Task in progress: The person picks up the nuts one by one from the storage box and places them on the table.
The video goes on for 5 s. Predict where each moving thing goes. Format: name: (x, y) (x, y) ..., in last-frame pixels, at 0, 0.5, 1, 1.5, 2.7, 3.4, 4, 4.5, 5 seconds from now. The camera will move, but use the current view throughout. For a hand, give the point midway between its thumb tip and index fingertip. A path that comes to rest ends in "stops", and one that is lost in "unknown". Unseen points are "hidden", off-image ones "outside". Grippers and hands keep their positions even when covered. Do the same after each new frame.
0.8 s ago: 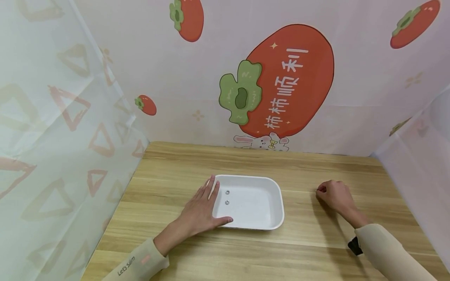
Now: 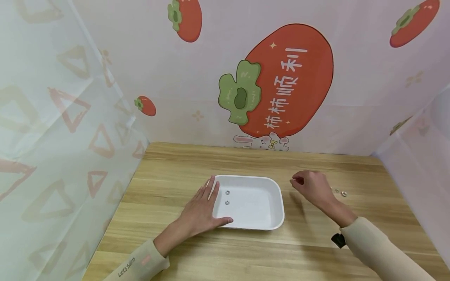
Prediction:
small silver metal nut: (227, 203) (227, 203) (227, 203) (227, 203) (227, 203) hidden hidden (233, 198) (239, 192)
right hand: (291, 182) (274, 181) (247, 183) (234, 190) (227, 202) (227, 205) (229, 204) (231, 201) (235, 196)

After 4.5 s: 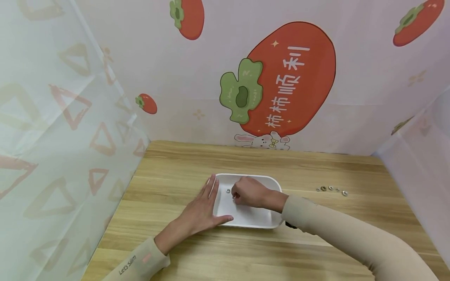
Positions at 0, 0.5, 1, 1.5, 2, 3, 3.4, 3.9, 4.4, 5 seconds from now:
small silver metal nut: (234, 197) (240, 191) (247, 185) (257, 183) (270, 184) (313, 186) (323, 189) (330, 193) stops
right hand: (232, 200) (236, 195) (244, 188) (253, 186) (267, 186) (310, 188) (324, 191) (329, 195) stops

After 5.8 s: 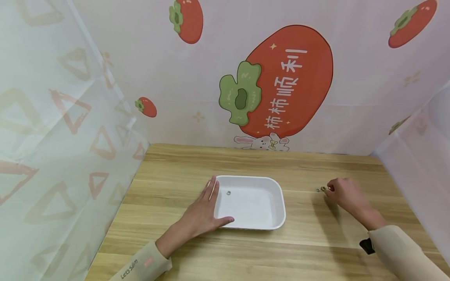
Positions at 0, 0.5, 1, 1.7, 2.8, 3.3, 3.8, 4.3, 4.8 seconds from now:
right hand: (329, 193) (296, 181) (267, 179) (240, 186) (227, 192) (227, 194) (225, 193) (225, 193) (229, 194)

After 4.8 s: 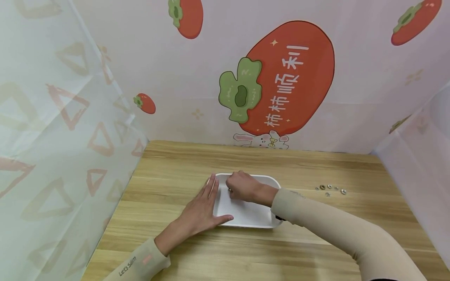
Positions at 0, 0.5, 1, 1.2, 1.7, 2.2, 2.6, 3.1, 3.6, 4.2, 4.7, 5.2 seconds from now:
small silver metal nut: (230, 190) (239, 188) (245, 184) (250, 181) (266, 177) (287, 170) (301, 171) (315, 177) (323, 181) (335, 187) (336, 192) (335, 195)
right hand: (228, 192) (236, 192) (241, 188) (247, 185) (263, 180) (285, 173) (298, 175) (312, 179) (321, 183) (333, 189) (335, 194) (333, 199)

